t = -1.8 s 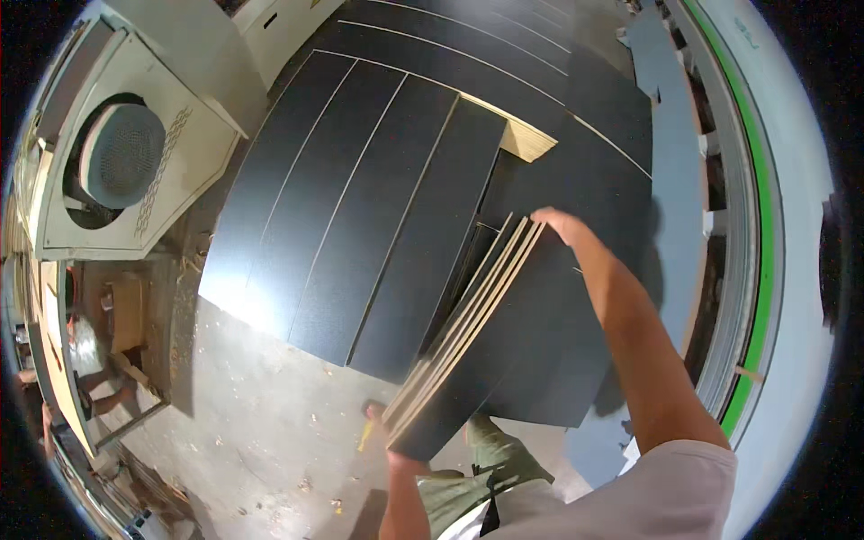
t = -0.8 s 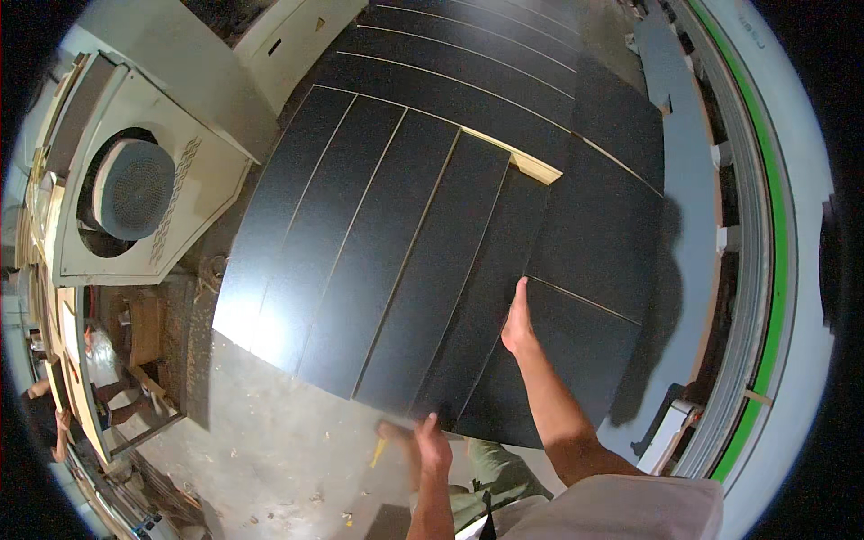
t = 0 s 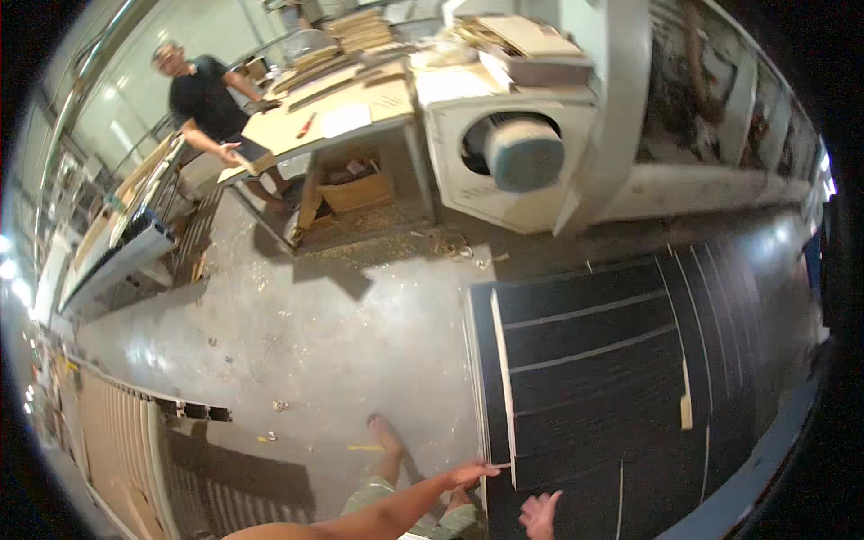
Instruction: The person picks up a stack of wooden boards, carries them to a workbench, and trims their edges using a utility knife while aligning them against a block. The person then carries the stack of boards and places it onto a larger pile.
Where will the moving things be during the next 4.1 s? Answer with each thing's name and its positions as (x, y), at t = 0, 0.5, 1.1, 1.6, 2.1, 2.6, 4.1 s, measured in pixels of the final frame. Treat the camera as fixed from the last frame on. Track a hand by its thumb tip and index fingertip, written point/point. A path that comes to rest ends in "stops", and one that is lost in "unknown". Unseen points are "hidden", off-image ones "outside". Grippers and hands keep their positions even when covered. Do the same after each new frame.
left hand: (502, 477)/(498, 472) (314, 423)/(318, 425) (290, 381)/(295, 391) (284, 327)/(290, 336) (268, 287)/(272, 297) (253, 254)/(260, 263) (261, 148)/(259, 159)
right hand: (564, 498)/(542, 498) (497, 447)/(494, 460) (374, 306)/(385, 319) (348, 240)/(355, 245) (318, 197)/(325, 214) (294, 178)/(303, 195) (313, 163)/(325, 172)

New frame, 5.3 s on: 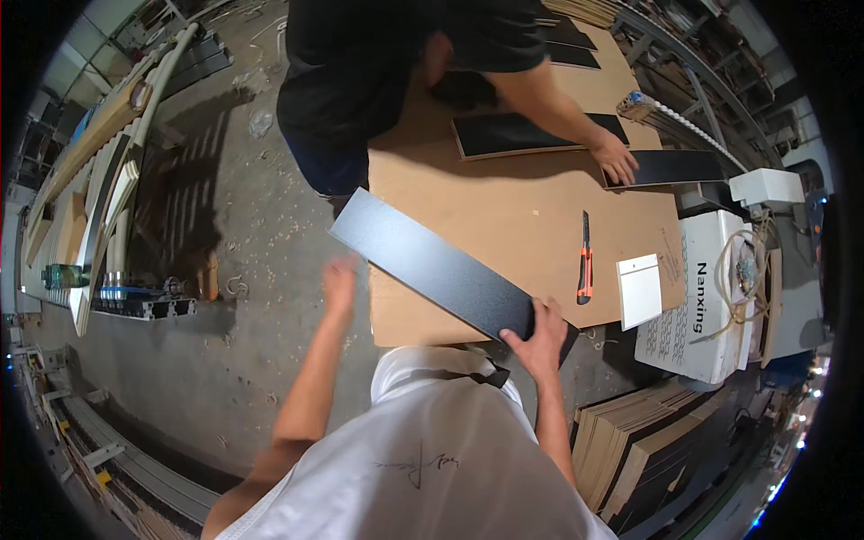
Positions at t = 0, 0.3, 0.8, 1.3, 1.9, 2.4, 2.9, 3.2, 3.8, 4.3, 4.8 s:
stack of black boards with light wood edges: (450, 275) (448, 278) (463, 286) (456, 287) (450, 281) (440, 284) (436, 276) (436, 279) (444, 298) stops
left hand: (352, 255)/(350, 265) (440, 285)/(443, 293) (360, 188)/(342, 193) (369, 193)/(360, 201) (292, 219)/(326, 217) (290, 221)/(329, 218) (341, 231)/(338, 220) (339, 228)/(337, 218) (342, 221)/(343, 223) stops
right hand: (509, 336)/(540, 300) (489, 339)/(508, 292) (573, 318)/(579, 316) (570, 318)/(559, 322) (618, 314)/(596, 306) (604, 303)/(589, 304) (504, 324)/(526, 277) (491, 313)/(510, 283) (480, 334)/(502, 307) stops

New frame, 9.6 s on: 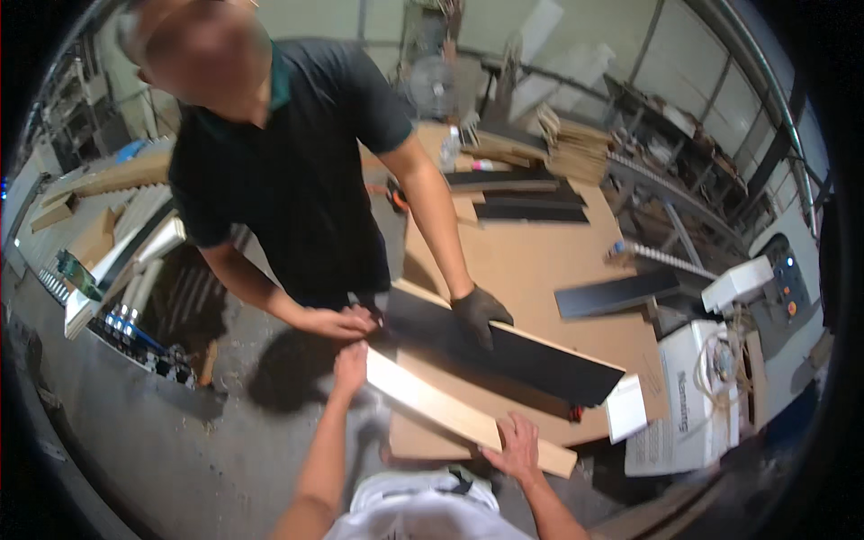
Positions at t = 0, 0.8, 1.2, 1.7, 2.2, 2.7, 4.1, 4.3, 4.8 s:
stack of black boards with light wood edges: (462, 418) (449, 411) (449, 402) (475, 418) (483, 423) (491, 430) (503, 435) stops
white square block: (626, 408) (626, 408) (626, 408) (626, 408) (626, 408) (626, 408) (599, 468) (580, 476) (586, 475)
left hand: (362, 344)/(363, 354) (364, 344)/(367, 335) (361, 327)/(381, 337) unknown
right hand: (485, 450)/(500, 426) (492, 413)/(506, 405) (491, 422)/(502, 408) (492, 454)/(515, 413) (494, 449)/(515, 410) (506, 450)/(522, 420) (612, 490)/(607, 481) (593, 497)/(589, 485) (595, 497)/(592, 484)

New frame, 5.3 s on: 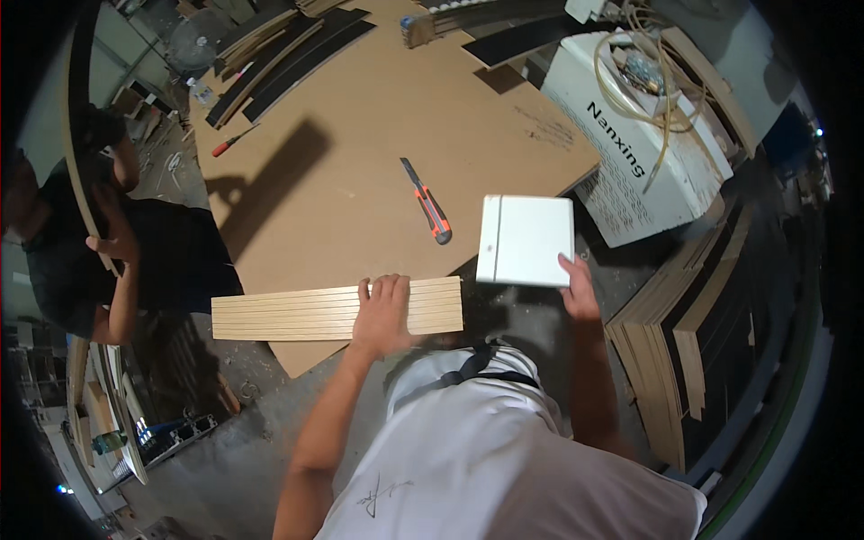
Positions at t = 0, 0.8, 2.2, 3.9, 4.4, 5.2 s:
stack of black boards with light wood edges: (340, 312) (325, 314) (314, 319) (315, 336) (345, 339) (354, 337)
white square block: (527, 240) (505, 178) stops
orange and black utility knife: (428, 204) (430, 198) (486, 375) (437, 299) (474, 298) (451, 370)
left hand: (423, 334)/(407, 278) (427, 333)/(409, 280) (414, 365)/(410, 312) (395, 365)/(385, 319) (397, 364)/(397, 312) (392, 359)/(389, 306)
right hand: (563, 258)/(555, 250) (441, 223)/(452, 209) (485, 378)/(490, 369) (434, 304)/(425, 307) (455, 300)/(446, 313) (458, 354)/(442, 358)

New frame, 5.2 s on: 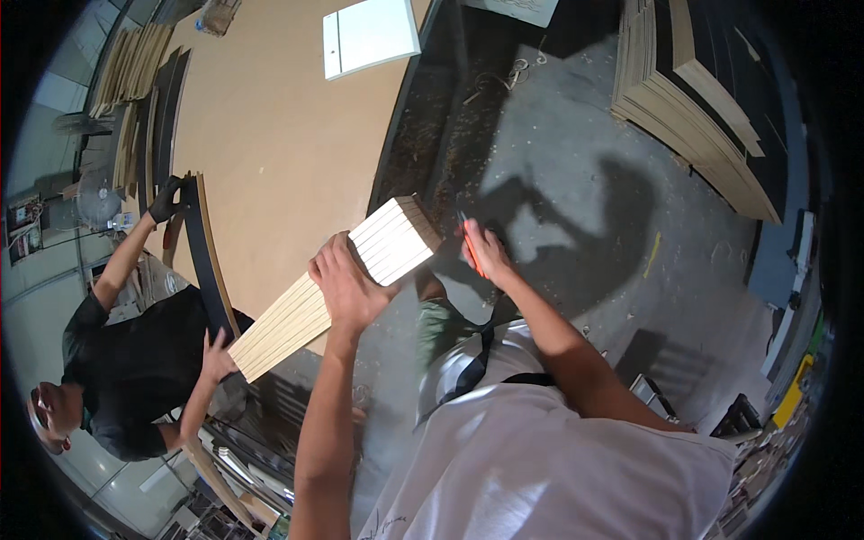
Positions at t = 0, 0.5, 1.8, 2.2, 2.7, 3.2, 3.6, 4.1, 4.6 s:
stack of black boards with light wood edges: (337, 285) (347, 280) (347, 278) (343, 277) (342, 277) (326, 296) (311, 306) (307, 306) (312, 299)
orange and black utility knife: (471, 246) (469, 274) (453, 255) (438, 231) (436, 216) (434, 178) (465, 219) (468, 229) (477, 223)
left hand: (393, 278)/(344, 232) (385, 282)/(339, 237) (384, 284)/(336, 241) (386, 282)/(337, 237) (391, 279)/(343, 236) (398, 276)/(347, 238) (403, 270)/(353, 230) (404, 261)/(352, 224) (409, 256)/(358, 215)
right hand: (467, 225)/(460, 240) (459, 268)/(457, 280) (453, 256)/(452, 261) (426, 230)/(428, 233) (424, 218)/(432, 219) (418, 198)/(417, 200) (459, 200)/(450, 207) (451, 213)/(448, 220) (471, 204)/(462, 213)

